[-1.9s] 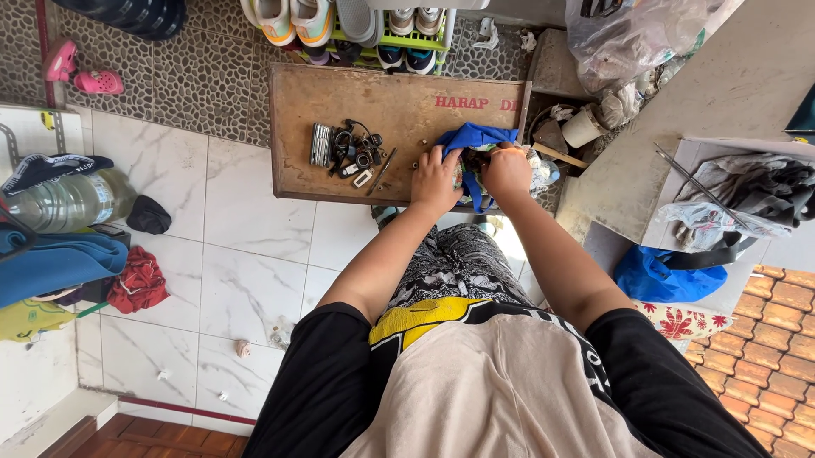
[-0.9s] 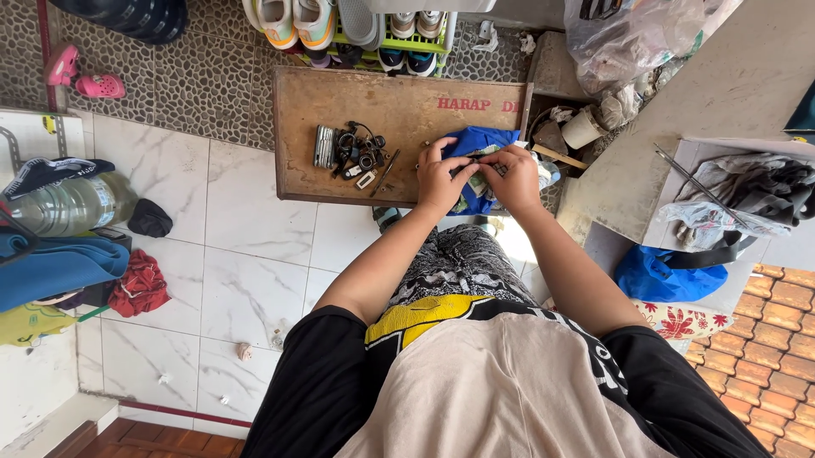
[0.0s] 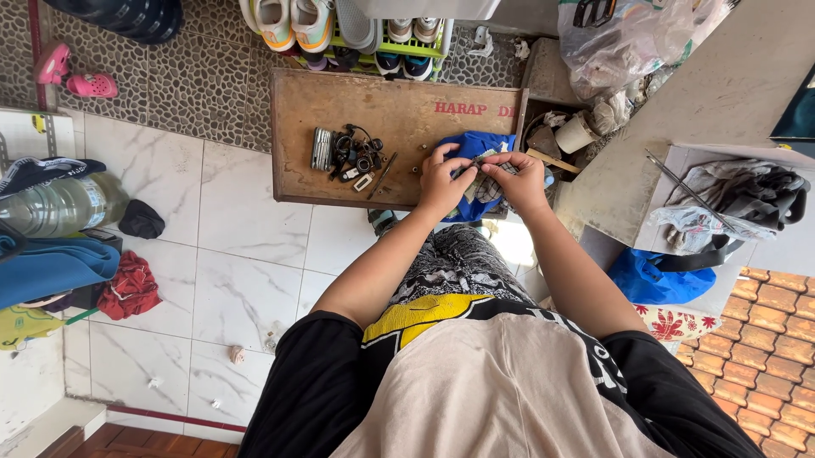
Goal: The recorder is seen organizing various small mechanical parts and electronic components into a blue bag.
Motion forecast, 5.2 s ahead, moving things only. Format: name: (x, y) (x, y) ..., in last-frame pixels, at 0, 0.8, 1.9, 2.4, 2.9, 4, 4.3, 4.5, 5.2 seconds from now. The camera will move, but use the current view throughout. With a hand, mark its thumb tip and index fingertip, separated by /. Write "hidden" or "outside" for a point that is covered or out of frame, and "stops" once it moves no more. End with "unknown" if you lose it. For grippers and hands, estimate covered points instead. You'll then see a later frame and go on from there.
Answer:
white checkered cloth: hidden hidden (537, 195) (537, 178) (537, 161) (533, 171) (531, 172) (532, 171) (525, 164)
left hand: (475, 173)/(471, 169) (461, 172)/(461, 171) (448, 176)/(439, 174) (445, 171)/(457, 148) (449, 181)/(459, 152) (446, 167)/(447, 161) (442, 168)/(443, 155) (445, 175)/(444, 155) (441, 170)/(447, 161)
right hand: (484, 167)/(486, 162) (480, 175)/(481, 164) (475, 191)/(491, 197) (485, 172)/(485, 168) (487, 171)/(491, 171) (477, 156)/(484, 153) (467, 157)/(476, 153) (461, 161)/(474, 156) (455, 173)/(461, 164)

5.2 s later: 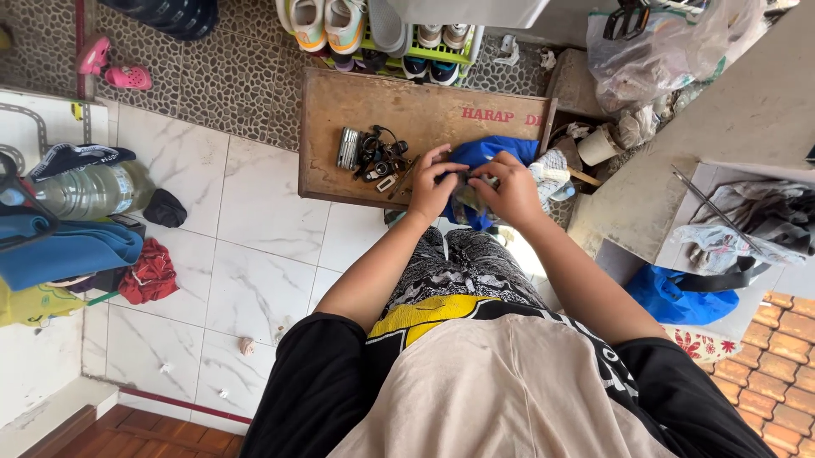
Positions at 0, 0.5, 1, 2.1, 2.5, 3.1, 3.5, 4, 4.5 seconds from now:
blue fabric bag: (489, 170) (489, 170) (489, 170) (503, 172) (511, 159) (519, 161) (519, 154) stops
white checkered cloth: (549, 176) (549, 176) (574, 200) (569, 200) (570, 183) (570, 190) (536, 201) (568, 182) (562, 158)
short metal bolt: (463, 176) (439, 168) hidden (411, 187) stops
left hand: (458, 179)/(464, 171) (437, 172)/(441, 166) (416, 175)/(410, 166) (474, 187)/(495, 154) (488, 181)/(500, 135) (489, 180)/(506, 144) (485, 159)/(504, 132) (486, 154)/(502, 138) (493, 162)/(489, 162)
right hand: (472, 183)/(479, 174) (440, 189)/(447, 172) (515, 205)/(508, 179) (515, 188)/(529, 181) (532, 177)/(521, 162) (532, 177)/(529, 173) (529, 175)/(523, 150) (522, 168)/(529, 154) (518, 170)/(521, 152)

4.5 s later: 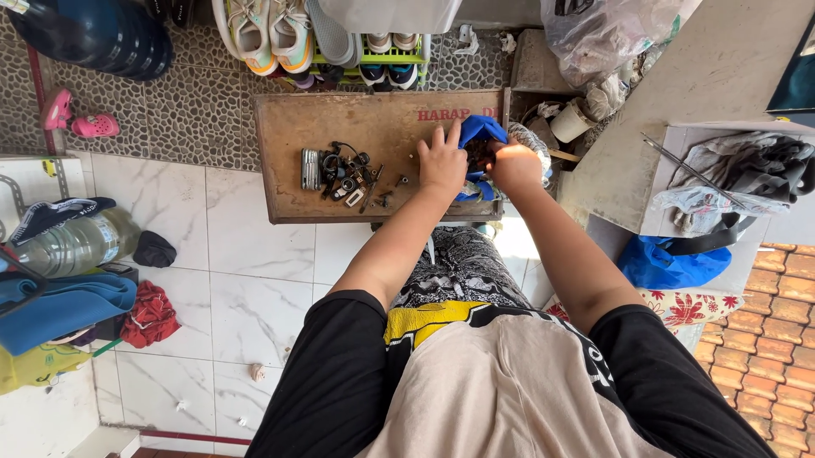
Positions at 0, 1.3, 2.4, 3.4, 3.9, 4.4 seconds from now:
blue fabric bag: (480, 153) (479, 149) (479, 151) (474, 157) (466, 165) (465, 177)
white checkered cloth: (534, 148) (537, 142) (534, 150) (539, 157) (542, 164) (499, 206)
left hand: (462, 164)/(459, 163) (463, 155)/(459, 149) (464, 161)/(457, 151) (449, 156)/(449, 153) (400, 175)/(396, 171) (421, 172)/(411, 164)
right hand: (490, 167)/(490, 149) (491, 159)/(505, 160) (486, 159)/(494, 150) (490, 154)/(491, 148) (495, 155)/(496, 150) (502, 187)/(510, 177)

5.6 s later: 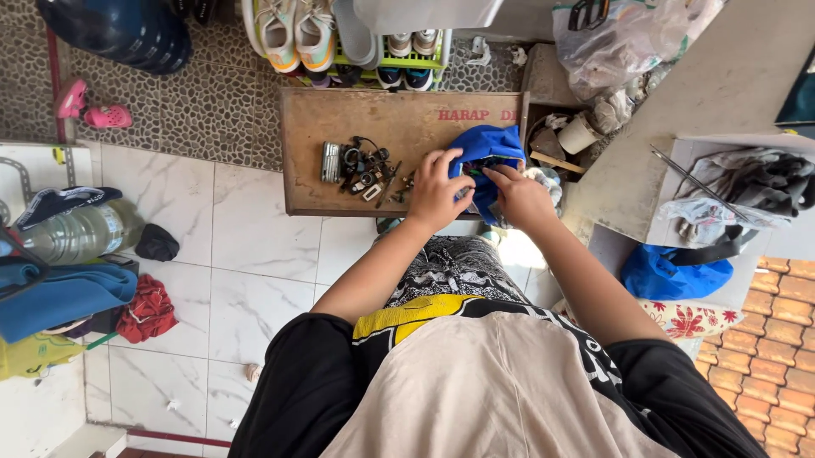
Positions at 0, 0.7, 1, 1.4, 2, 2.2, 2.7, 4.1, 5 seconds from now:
blue fabric bag: (486, 165) (495, 160) (496, 159) (497, 155) (494, 157) (493, 156) (491, 156) (495, 160) (501, 156)
white checkered cloth: (544, 186) (517, 211) (516, 210) hidden hidden hidden hidden (525, 206) (527, 208)
left hand: (471, 189)/(468, 186) (473, 154)/(469, 156) (472, 162)/(479, 154) (479, 166)/(479, 167) (478, 162)/(476, 161) (478, 170)/(474, 160) (475, 159)/(473, 152) (462, 173)/(461, 162) (492, 185)/(488, 179)
right hand: (499, 191)/(485, 170) (502, 181)/(513, 172) (501, 180)/(513, 171) (494, 172)/(507, 170) (492, 172)/(499, 167) (495, 170)/(503, 165) (499, 169)/(504, 166) (514, 169)/(520, 169) (526, 178)/(528, 175)

